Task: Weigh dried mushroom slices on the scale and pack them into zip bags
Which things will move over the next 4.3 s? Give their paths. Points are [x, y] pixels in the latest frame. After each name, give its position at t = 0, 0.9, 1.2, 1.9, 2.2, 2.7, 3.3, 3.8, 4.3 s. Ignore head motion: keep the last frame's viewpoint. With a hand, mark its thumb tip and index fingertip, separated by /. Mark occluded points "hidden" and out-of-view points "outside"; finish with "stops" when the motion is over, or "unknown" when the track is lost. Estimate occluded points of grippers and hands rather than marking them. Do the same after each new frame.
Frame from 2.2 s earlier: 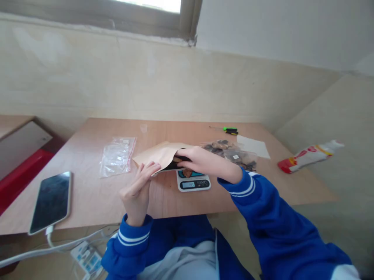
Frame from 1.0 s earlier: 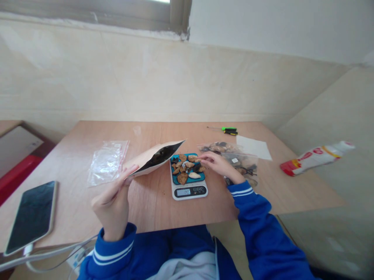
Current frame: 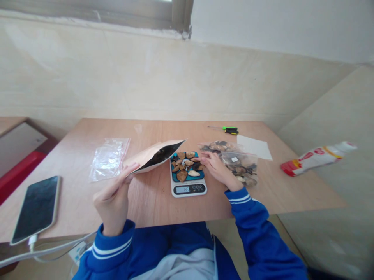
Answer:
brown paper pouch with red label: [154, 155] [153, 155] [154, 155] [152, 155] [151, 156] [147, 158] [148, 156] [148, 159] [144, 160]
tan dried mushroom slice: hidden hidden hidden hidden hidden [181, 166] [217, 164] [180, 151] hidden
right hand: [202, 159]/[195, 159] [192, 172]/[189, 167] [188, 172]/[185, 167] [173, 173]/[179, 164] [174, 171]/[176, 166] [172, 169]/[174, 172] [221, 161]/[219, 164] [181, 149]/[181, 151] [163, 156]/[163, 155]

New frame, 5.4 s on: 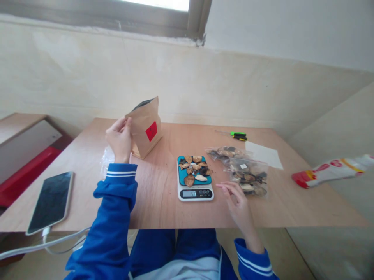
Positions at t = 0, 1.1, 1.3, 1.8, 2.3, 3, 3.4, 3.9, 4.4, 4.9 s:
clear zip bag: [108, 159] [121, 150] [179, 161] [156, 165] [162, 171] [162, 177] [161, 172] [162, 173] stops
portion of dried mushroom slices: [194, 170] [194, 170] [194, 170] [194, 170] [194, 170] [180, 163] [191, 169] [191, 168] [192, 169] [189, 165]
left hand: [132, 120]/[131, 117] [117, 173]/[115, 173] [178, 191]/[176, 196] [150, 179]/[149, 194] [156, 174]/[151, 187] [161, 173]/[157, 185] [151, 172]/[150, 185] [152, 172]/[150, 185] [155, 173]/[152, 185] [156, 173]/[154, 186]
right hand: [223, 188]/[217, 186] [198, 188]/[193, 178] [184, 178]/[186, 164] [194, 180]/[194, 165] [199, 176]/[195, 169] [167, 170]/[171, 146] [187, 181]/[188, 161] [189, 176]/[188, 170] [199, 166]/[195, 164] [184, 170]/[184, 153]

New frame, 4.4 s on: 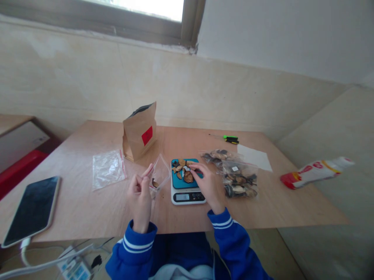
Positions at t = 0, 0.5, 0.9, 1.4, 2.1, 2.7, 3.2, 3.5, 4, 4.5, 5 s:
portion of dried mushroom slices: [186, 172] [182, 168] [182, 168] [156, 184] [161, 178] [159, 176] [160, 178] [161, 178] [167, 177] [161, 174] [162, 176]
left hand: [147, 176]/[144, 189] [148, 177]/[147, 189] [145, 176]/[143, 190] [148, 177]/[146, 191] [150, 177]/[148, 190] [141, 176]/[137, 190] [143, 177]/[137, 192] [145, 177]/[139, 191] [155, 174]/[150, 186] [146, 175]/[142, 188] [145, 175]/[141, 189]
right hand: [192, 169]/[189, 167] [177, 173]/[178, 156] [184, 174]/[184, 161] [193, 161]/[189, 156] [194, 167]/[190, 162] [194, 172]/[193, 171] [195, 171]/[194, 172] [196, 166]/[193, 168] [175, 164]/[173, 152] [176, 177]/[169, 170] [181, 175]/[174, 173]

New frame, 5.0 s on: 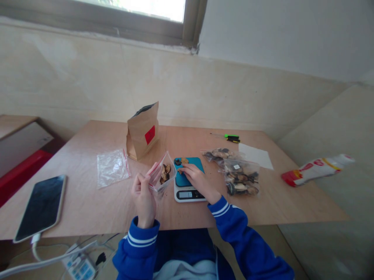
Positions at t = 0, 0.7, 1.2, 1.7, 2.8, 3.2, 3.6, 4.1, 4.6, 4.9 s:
clear zip bag: [162, 174] [166, 176] [159, 176] [160, 176] [165, 187] [180, 186] [183, 186] stops
portion of dried mushroom slices: [165, 173] [168, 176] [162, 175] [163, 175] [168, 196] [181, 192] [183, 192] [183, 196] [183, 192] [182, 191]
left hand: [150, 173]/[146, 186] [155, 174]/[150, 187] [147, 175]/[143, 188] [146, 175]/[143, 187] [154, 175]/[148, 183] [159, 177]/[164, 174] [166, 171]/[165, 173] [161, 173]/[162, 175] [159, 175]/[160, 176] [164, 176]/[165, 179]
right hand: [184, 173]/[177, 172] [186, 157]/[179, 155] [180, 170]/[178, 159] [184, 168]/[178, 167] [180, 171]/[175, 167] [201, 169]/[196, 174] [206, 168]/[199, 168] [209, 175]/[200, 175] [210, 175]/[201, 176] [198, 177]/[201, 164]

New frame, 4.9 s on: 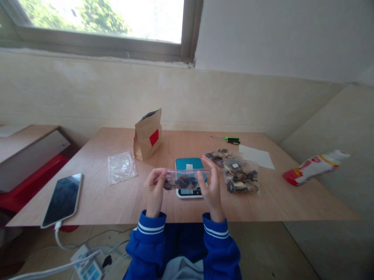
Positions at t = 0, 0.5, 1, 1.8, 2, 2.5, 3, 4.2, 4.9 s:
clear zip bag: [182, 181] [179, 186] [179, 189] [178, 191] [179, 191] [176, 189] [176, 188] [173, 180] [187, 178]
portion of dried mushroom slices: [182, 184] [179, 187] [179, 192] [179, 195] [180, 195] [177, 191] [176, 190] [173, 183] [187, 184]
left hand: [166, 170]/[167, 173] [172, 177]/[171, 178] [176, 176]/[175, 178] [176, 180]/[178, 183] [176, 179]/[177, 181] [166, 178]/[168, 178] [168, 176]/[168, 177] [155, 170]/[159, 170] [168, 167]/[176, 167]
right hand: [197, 171]/[199, 160] [189, 173]/[187, 178] [181, 176]/[180, 176] [180, 177]/[180, 181] [184, 176]/[179, 183] [185, 177]/[180, 183] [184, 177]/[181, 180] [189, 169]/[185, 175] [210, 168]/[207, 161]

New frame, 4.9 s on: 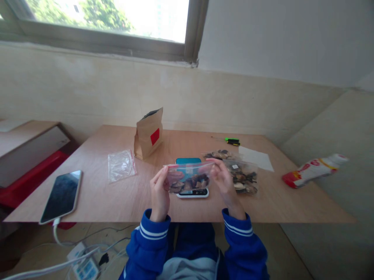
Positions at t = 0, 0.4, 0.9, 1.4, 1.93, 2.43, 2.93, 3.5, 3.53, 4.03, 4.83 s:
brown paper pouch with red label: [149, 135] [149, 135] [148, 126] [158, 135] [157, 146] [155, 149] [156, 151] [159, 154] stops
clear zip bag: [188, 178] [238, 164] [241, 166] stops
portion of dried mushroom slices: [188, 184] [239, 170] [243, 171] stops
left hand: [168, 167]/[176, 167] [170, 169]/[178, 167] [152, 140]/[153, 132] [152, 139]/[159, 129] [158, 150]/[161, 145] [152, 158]/[158, 162] [156, 160]/[161, 162] [163, 172]/[168, 174] [163, 171]/[168, 173] [163, 171]/[169, 172] [162, 166]/[165, 157]
right hand: [210, 169]/[207, 162] [247, 155]/[254, 151] [242, 152]/[247, 145] [182, 131]/[173, 128] [167, 142]/[164, 147] [166, 145]/[164, 147] [157, 158]/[148, 159] [157, 171]/[149, 155] [156, 170]/[148, 155] [158, 169]/[149, 159] [164, 167]/[153, 161]

